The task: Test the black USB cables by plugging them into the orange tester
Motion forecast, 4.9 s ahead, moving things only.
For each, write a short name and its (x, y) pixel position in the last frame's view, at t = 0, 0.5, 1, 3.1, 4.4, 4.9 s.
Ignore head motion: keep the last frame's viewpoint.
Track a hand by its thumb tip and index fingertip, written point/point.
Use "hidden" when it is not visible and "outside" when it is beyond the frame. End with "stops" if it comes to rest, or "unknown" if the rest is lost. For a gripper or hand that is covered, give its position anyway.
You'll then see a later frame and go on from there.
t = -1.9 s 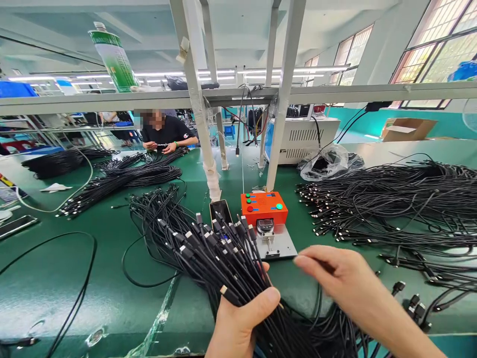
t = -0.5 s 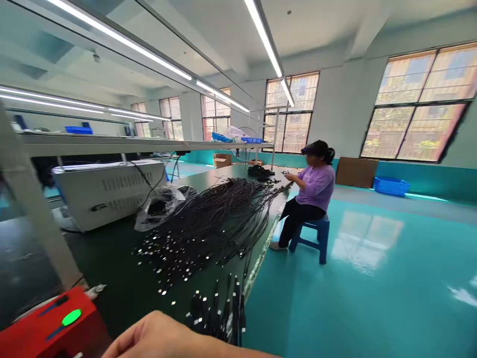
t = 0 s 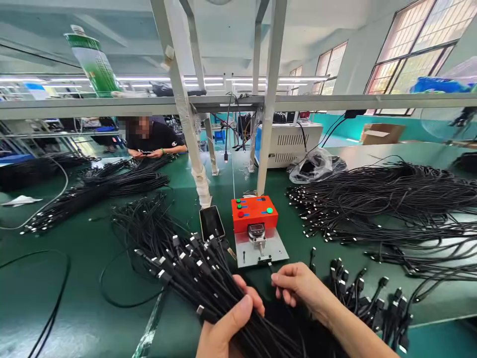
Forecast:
bundle of black USB cables: (209, 285) (210, 272) (215, 271) (208, 282) (196, 289) (195, 289)
black USB cable: hidden hidden hidden (349, 290) (282, 292) (280, 289)
left hand: (248, 294)/(243, 282) (252, 270)/(244, 262) (253, 271)/(249, 263) (256, 293)/(248, 276) (228, 305)/(229, 288) (229, 305)/(230, 289)
right hand: (273, 276)/(276, 288) (265, 266)/(268, 278) (265, 266)/(268, 278) (332, 277)/(313, 271) (267, 268)/(271, 281) (264, 265)/(267, 276)

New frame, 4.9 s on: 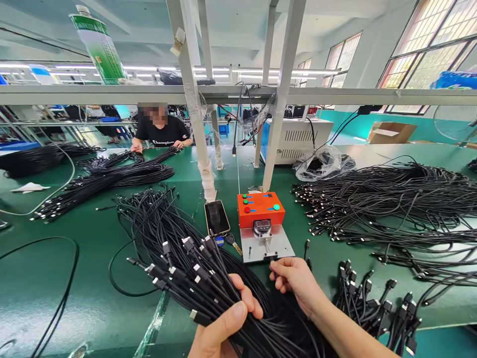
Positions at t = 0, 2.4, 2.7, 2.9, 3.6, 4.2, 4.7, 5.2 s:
bundle of black USB cables: (205, 284) (202, 285) (206, 286) (207, 283) (209, 274) (210, 274) (209, 272) (209, 277)
black USB cable: hidden (300, 268) (288, 293) (288, 292) (285, 287) (285, 286) (283, 285) (290, 296)
left hand: (240, 302)/(240, 285) (257, 306)/(252, 287) (260, 307)/(251, 287) (258, 300)/(251, 281) (256, 292)/(252, 273) (252, 287)/(249, 271) (249, 276)/(250, 269) (249, 282)/(249, 274)
right hand: (271, 262)/(273, 272) (304, 227)/(291, 236) (274, 268)/(275, 283) (272, 263)/(272, 278) (270, 261)/(271, 275) (271, 261)/(270, 274) (270, 261)/(269, 273) (276, 270)/(273, 277)

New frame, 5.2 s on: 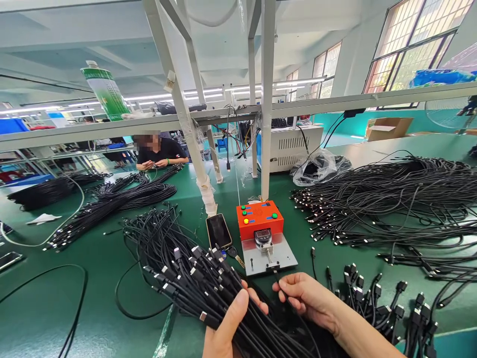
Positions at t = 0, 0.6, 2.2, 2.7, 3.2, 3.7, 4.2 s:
bundle of black USB cables: (207, 290) (205, 290) (205, 289) (223, 281) (206, 311) (209, 306) (209, 303)
black USB cable: hidden hidden hidden (266, 278) (297, 303) (293, 300) (293, 299)
left hand: (246, 293)/(246, 285) (241, 293)/(245, 286) (242, 286)/(244, 285) (271, 292)/(263, 284) (250, 314)/(259, 319) (251, 299)/(259, 326) (252, 298)/(259, 325)
right hand: (278, 280)/(275, 288) (274, 282)/(282, 291) (269, 275)/(274, 283) (314, 273)/(321, 285) (283, 278)/(288, 291) (272, 274)/(277, 286) (272, 274)/(277, 286)

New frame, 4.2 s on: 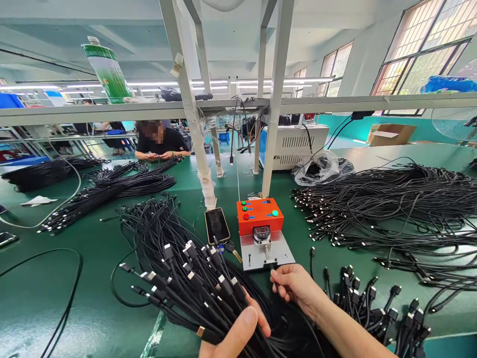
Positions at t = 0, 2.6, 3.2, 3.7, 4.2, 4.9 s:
bundle of black USB cables: (207, 296) hidden hidden (209, 290) (197, 287) (200, 295)
black USB cable: hidden hidden hidden (260, 298) (304, 287) (286, 299)

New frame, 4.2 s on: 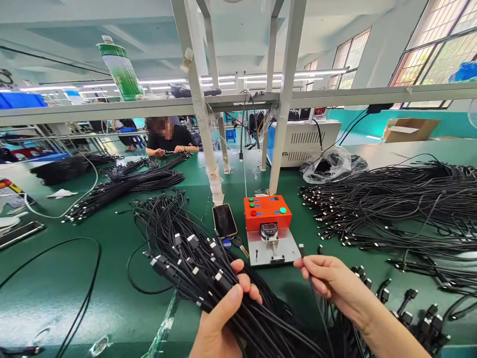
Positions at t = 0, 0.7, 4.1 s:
black USB cable: (312, 284) (294, 296) (291, 286)
left hand: (238, 291)/(238, 267) (239, 303)/(238, 286) (246, 295)/(246, 282)
right hand: (301, 263)/(296, 272) (277, 269)/(278, 282) (274, 263)/(282, 273)

